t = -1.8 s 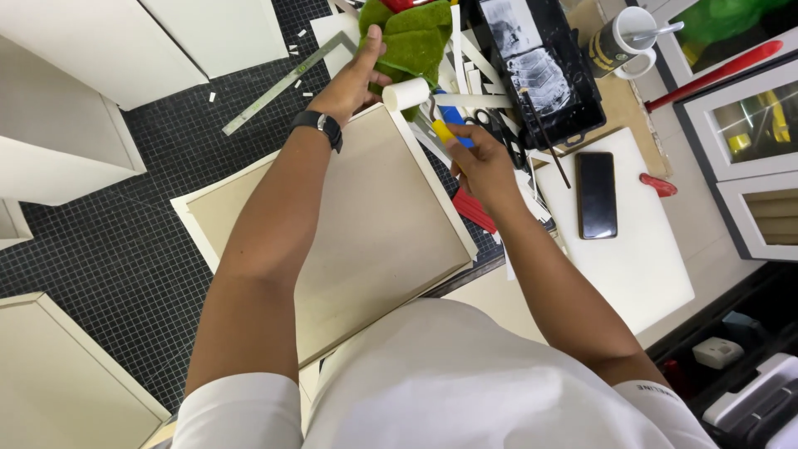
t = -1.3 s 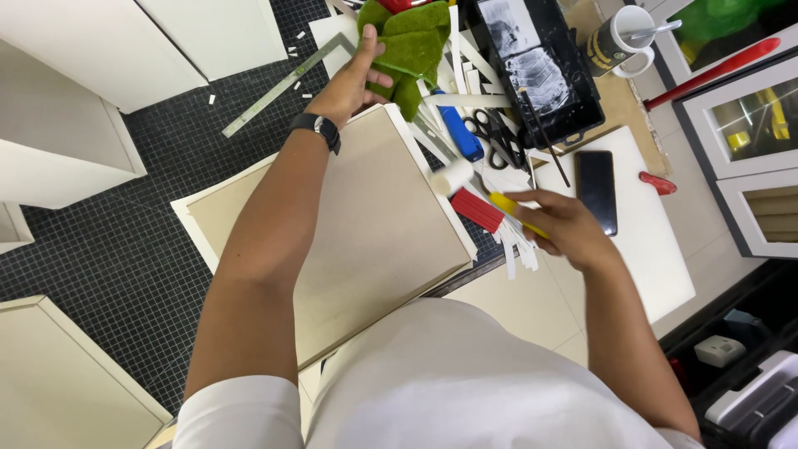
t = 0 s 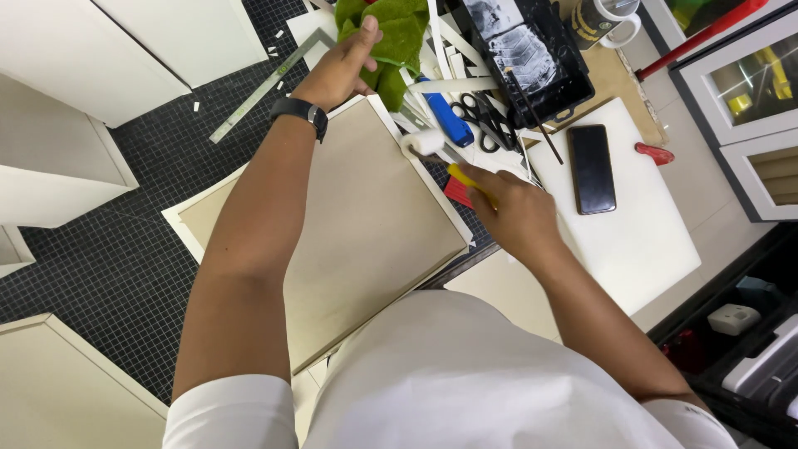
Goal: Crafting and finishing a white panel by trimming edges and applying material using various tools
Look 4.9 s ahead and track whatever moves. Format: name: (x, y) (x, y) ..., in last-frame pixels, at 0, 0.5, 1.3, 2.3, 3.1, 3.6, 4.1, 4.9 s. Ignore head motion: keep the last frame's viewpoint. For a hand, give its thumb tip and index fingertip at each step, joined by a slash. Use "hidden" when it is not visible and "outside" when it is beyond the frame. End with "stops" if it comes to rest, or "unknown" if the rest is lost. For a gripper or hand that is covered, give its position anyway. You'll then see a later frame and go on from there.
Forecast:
small paint roller with yellow handle: (453, 168) (414, 121) (566, 98) (546, 98) stops
red plastic squeegee: (459, 192) (459, 192) (459, 192) (479, 168) (386, 102) (437, 172) (486, 257) (465, 139)
green cloth: (389, 35) (389, 35) (389, 35) (400, 31) (374, 44) stops
left hand: (366, 24)/(382, 33) (363, 25)/(377, 36) (370, 1)/(381, 37) (379, 19)/outside (367, 166)/(355, 143) (373, 166)/(360, 144) (325, 165)/(315, 141) (236, 235)/(223, 195)
right hand: (474, 191)/(463, 163) (436, 147)/(424, 117) (574, 122)/(579, 94) (481, 182)/(482, 166) (385, 107)/(384, 94) (441, 174)/(430, 168) (486, 256)/(489, 247) (468, 136)/(475, 122)

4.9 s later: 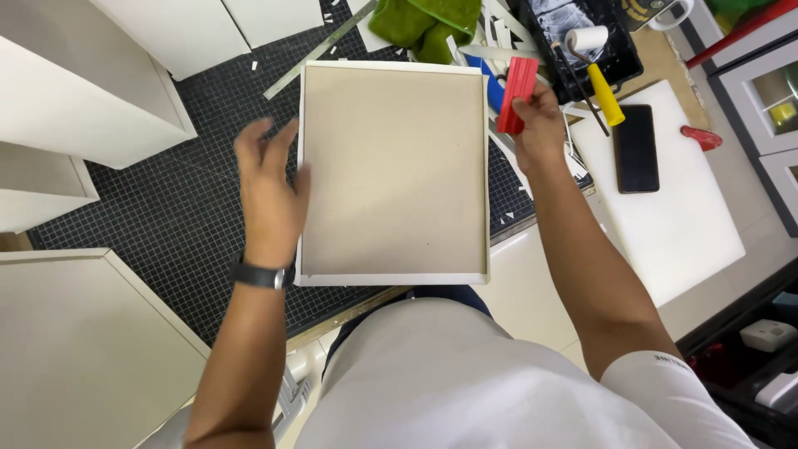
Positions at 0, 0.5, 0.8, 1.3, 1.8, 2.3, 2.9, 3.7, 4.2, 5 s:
beige panel with white edges: (394, 173) (392, 185) (390, 191) (389, 192) (389, 191) (390, 189) (392, 188) (391, 182) stops
red plastic squeegee: (516, 95) (510, 60) (434, 60) (424, 93) (426, 93) (433, 98) (433, 94) (377, 79) (344, 94) (362, 59)
left hand: (299, 168)/(294, 123) (428, 107)/(406, 68) (421, 105)/(404, 73) (416, 112)/(395, 92) (416, 118)/(393, 71) (413, 127)/(395, 83) (398, 114)/(364, 44) (385, 144)/(360, 99) (388, 196)/(370, 151) (385, 192)/(369, 146)
right hand: (514, 100)/(523, 85) (511, 73)/(516, 55) (466, 72)/(442, 49) (443, 102)/(433, 82) (441, 100)/(433, 87) (449, 104)/(437, 95) (453, 109)/(439, 88) (396, 89)/(384, 75) (357, 111)/(342, 91) (393, 72)/(361, 53)

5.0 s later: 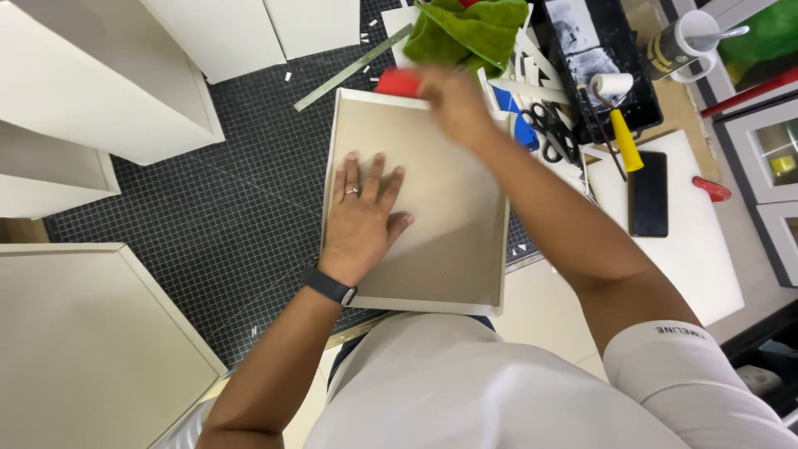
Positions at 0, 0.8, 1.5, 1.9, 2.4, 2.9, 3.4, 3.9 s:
red plastic squeegee: (401, 84) (494, 107) (511, 114) (542, 110) (517, 110) (427, 101) (445, 104) (546, 75)
green cloth: (465, 35) (468, 46) (472, 58) (487, 61) (470, 57) (429, 46) (418, 49) (485, 53)
left hand: (411, 217)/(401, 170) (421, 203)/(406, 167) (426, 204)/(406, 171) stops
right hand: (430, 100)/(402, 79) (455, 86)/(491, 93) (484, 124)/(485, 113) (511, 127)/(510, 117) (488, 128)/(476, 114) (395, 108)/(394, 93) (413, 112)/(412, 96) (515, 61)/(525, 47)

